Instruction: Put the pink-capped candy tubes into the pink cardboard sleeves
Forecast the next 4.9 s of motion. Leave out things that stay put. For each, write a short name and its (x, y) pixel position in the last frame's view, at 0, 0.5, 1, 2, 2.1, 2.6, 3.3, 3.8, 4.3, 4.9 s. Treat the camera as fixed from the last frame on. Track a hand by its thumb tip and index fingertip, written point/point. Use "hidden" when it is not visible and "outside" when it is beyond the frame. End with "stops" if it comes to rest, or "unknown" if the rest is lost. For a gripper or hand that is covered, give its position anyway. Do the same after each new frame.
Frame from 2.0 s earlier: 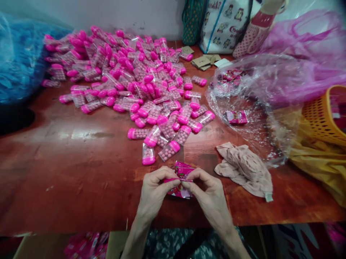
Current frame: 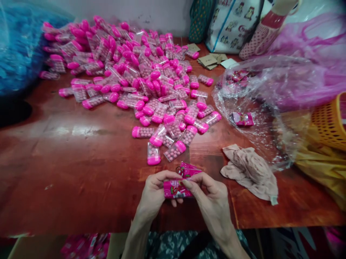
pink printed sleeve: (177, 189) (147, 173) (142, 179) (157, 190) (156, 192) (162, 193) (158, 166) (156, 151) (162, 150) (159, 146)
pink-capped clear candy tube: (175, 150) (175, 147) (175, 165) (187, 179) (185, 180) (189, 185) (185, 168) (183, 167) (180, 170) (174, 167)
left hand: (179, 185)/(180, 181) (149, 173)/(148, 168) (145, 174)/(144, 170) (163, 182)/(161, 174) (166, 185)/(165, 176) (173, 189)/(174, 179) (135, 164)/(152, 158) (166, 152)/(170, 152) (173, 159)/(178, 153) (164, 156)/(171, 152)
right hand: (186, 181)/(186, 190) (167, 151)/(175, 140) (167, 174)/(170, 154) (179, 194)/(171, 170) (178, 194)/(170, 171) (184, 194)/(174, 178) (178, 178)/(174, 158) (172, 172)/(173, 167) (168, 172)/(168, 171) (168, 177)/(164, 175)

